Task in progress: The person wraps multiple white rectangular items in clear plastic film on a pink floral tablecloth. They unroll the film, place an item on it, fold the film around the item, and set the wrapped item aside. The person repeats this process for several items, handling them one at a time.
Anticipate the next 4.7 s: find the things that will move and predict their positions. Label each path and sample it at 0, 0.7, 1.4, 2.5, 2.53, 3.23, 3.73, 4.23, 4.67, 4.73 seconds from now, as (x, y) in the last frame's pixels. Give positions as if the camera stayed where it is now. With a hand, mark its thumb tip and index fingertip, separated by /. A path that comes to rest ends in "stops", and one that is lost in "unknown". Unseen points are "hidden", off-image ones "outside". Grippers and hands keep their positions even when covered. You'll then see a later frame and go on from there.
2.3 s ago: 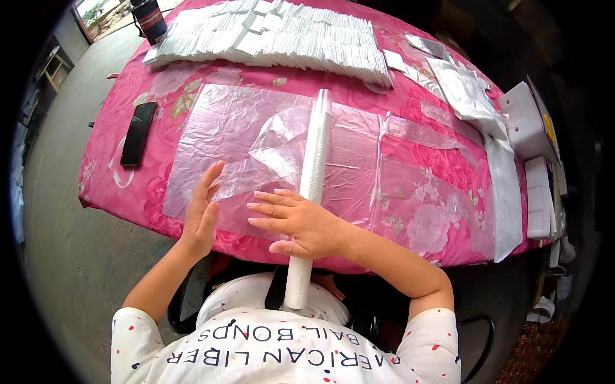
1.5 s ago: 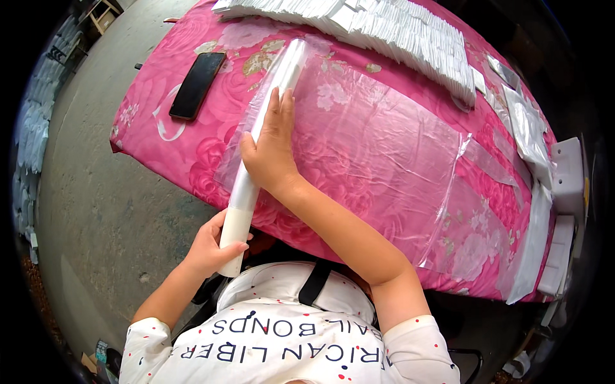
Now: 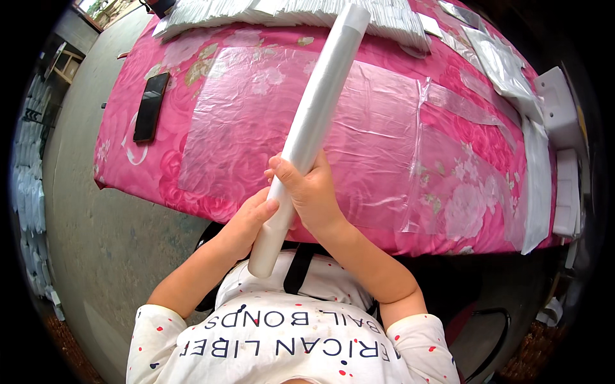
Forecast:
white plastic pipe: (304, 144) (286, 204) (316, 214) (341, 165) (341, 165) (369, 190) (368, 81) stops
clear plastic bag: (317, 110) (305, 182) (401, 150) (349, 135) (347, 136) (344, 152) (342, 155) (345, 158) (350, 140) (352, 135)
left hand: (273, 197)/(294, 198) (254, 255)/(270, 257) (237, 281)/(245, 271) (333, 262)/(341, 210) (334, 262)/(341, 211) (325, 256)/(352, 219) (324, 248)/(348, 230) (312, 243)/(339, 218) (332, 199)/(330, 146) (331, 186)/(325, 137)
right hand: (272, 161)/(284, 144) (363, 115)/(358, 113) (455, 105)/(452, 107) (377, 133)/(376, 116) (371, 152)/(370, 130) (407, 203)/(401, 172) (389, 99)/(382, 76) (353, 210)/(338, 189) (359, 175)/(356, 171) (359, 164)/(358, 169)

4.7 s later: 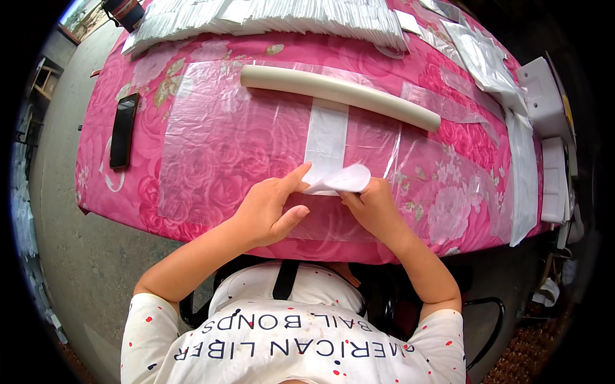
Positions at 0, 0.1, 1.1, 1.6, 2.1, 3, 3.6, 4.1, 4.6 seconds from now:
clear plastic bag: (327, 154) (329, 149) (325, 145) (321, 182) (317, 173) (323, 170) (308, 173) (265, 233) (400, 56)
left hand: (311, 219)/(307, 162) (310, 205)/(301, 153) (308, 191)/(318, 172) (310, 240)/(314, 222) (304, 195)/(306, 161) (343, 212)/(322, 147) (281, 226)/(282, 205) (246, 261)/(248, 250) (268, 249)/(272, 234)
right hand: (338, 188)/(335, 184) (338, 177)/(337, 181) (343, 171)/(333, 148) (339, 202)/(329, 193) (332, 186)/(333, 191) (327, 180)/(337, 189) (298, 181)/(299, 148) (233, 269)/(220, 243) (415, 70)/(412, 71)

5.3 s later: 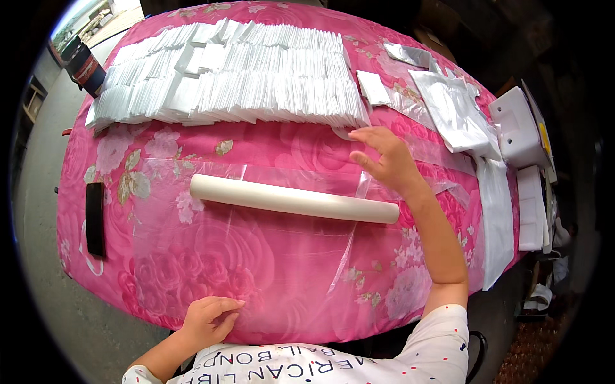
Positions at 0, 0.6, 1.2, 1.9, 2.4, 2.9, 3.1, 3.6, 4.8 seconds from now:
white plastic pipe: (295, 201) (302, 266) (340, 281) (345, 294) (350, 282) (348, 278) (349, 281) (345, 284) (348, 286)
clear plastic bag: (279, 245) (279, 245) (299, 239) (266, 263) (273, 254) (297, 298) (297, 298) (297, 298) (268, 249)
left hand: (237, 316)/(243, 307) (313, 309)/(310, 268) (350, 316)/(354, 281) (210, 268)/(213, 266) (187, 248)/(191, 243) (277, 291)/(288, 270) (317, 291)/(329, 264) (319, 286)/(325, 257) unknown
right hand: (355, 152)/(356, 132) (336, 316)/(339, 286) (453, 255)/(457, 251) (335, 344)/(357, 330) (331, 344)/(341, 332) (327, 344)/(337, 332) (327, 344)/(337, 335) (325, 344)/(333, 337) (369, 185)/(358, 181)

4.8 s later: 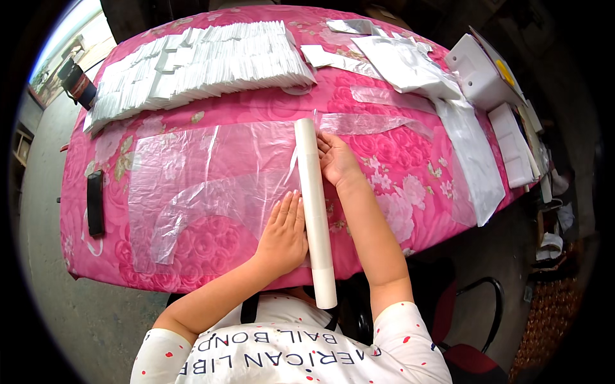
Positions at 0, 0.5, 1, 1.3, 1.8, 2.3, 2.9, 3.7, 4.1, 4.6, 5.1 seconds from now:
clear plastic bag: (240, 192) (239, 194) (239, 193) (238, 194) (241, 197) (226, 197) (218, 183) (235, 200) (230, 201) (227, 205) (220, 196)
right hand: (324, 129)/(316, 130) (405, 125)/(405, 122) (443, 140)/(442, 139) (349, 160)/(339, 159) (405, 137)/(418, 132) (351, 145)/(352, 149) (198, 227)/(197, 204) (317, 263)/(343, 220) stops

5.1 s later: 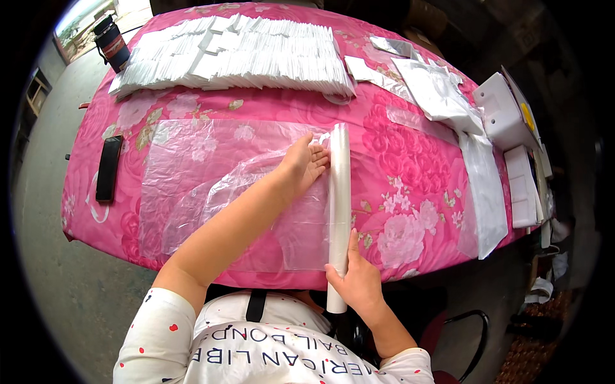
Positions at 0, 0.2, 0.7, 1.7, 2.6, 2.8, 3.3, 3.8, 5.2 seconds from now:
white plastic pipe: (339, 218) (338, 217) (329, 217) (168, 206) (217, 199) (224, 187) (220, 187) (217, 192) (231, 262)
clear plastic bag: (245, 187) (243, 187) (244, 196) (178, 163) (224, 158) (233, 152) (222, 160) (220, 167) (244, 238)
left hand: (310, 133)/(322, 149) (309, 136)/(320, 150) (196, 186)/(212, 186) (182, 284)/(159, 256) (206, 311)/(229, 290) (231, 283)/(225, 260) (232, 277)/(224, 257) (230, 282)/(226, 268) (210, 297)/(221, 308)
right hand: (329, 269)/(360, 230) (324, 274)/(358, 235) (314, 262)/(316, 218) (155, 203)/(145, 176) (192, 167)/(204, 147) (197, 173)/(215, 160) (216, 238)/(227, 232) (225, 245)/(228, 231) (282, 176)/(283, 180)

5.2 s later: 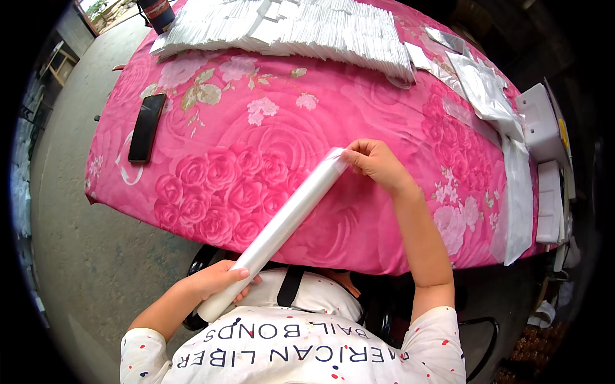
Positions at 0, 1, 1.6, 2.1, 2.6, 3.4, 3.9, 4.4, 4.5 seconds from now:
white plastic pipe: (274, 235) (297, 244) (316, 211) (337, 191) (362, 179) (353, 176) (363, 129) stops
clear plastic bag: (293, 211) (390, 183) (346, 185) (358, 167) (341, 191) (335, 197) stops
left hand: (250, 272)/(257, 283) (223, 300)/(234, 289) (287, 213)/(303, 190) (311, 282)/(338, 239) (325, 292)/(344, 250) (324, 268)/(347, 248) (315, 270)/(336, 257) (312, 258)/(337, 223) (310, 255)/(335, 218)
right hand: (344, 151)/(343, 156) (436, 141)/(435, 148) (395, 127)/(392, 131) (393, 114)/(391, 113) (371, 201)/(376, 172) (372, 187)/(365, 164) (369, 192)/(351, 174) (349, 229)/(340, 215) (350, 229)/(341, 217)

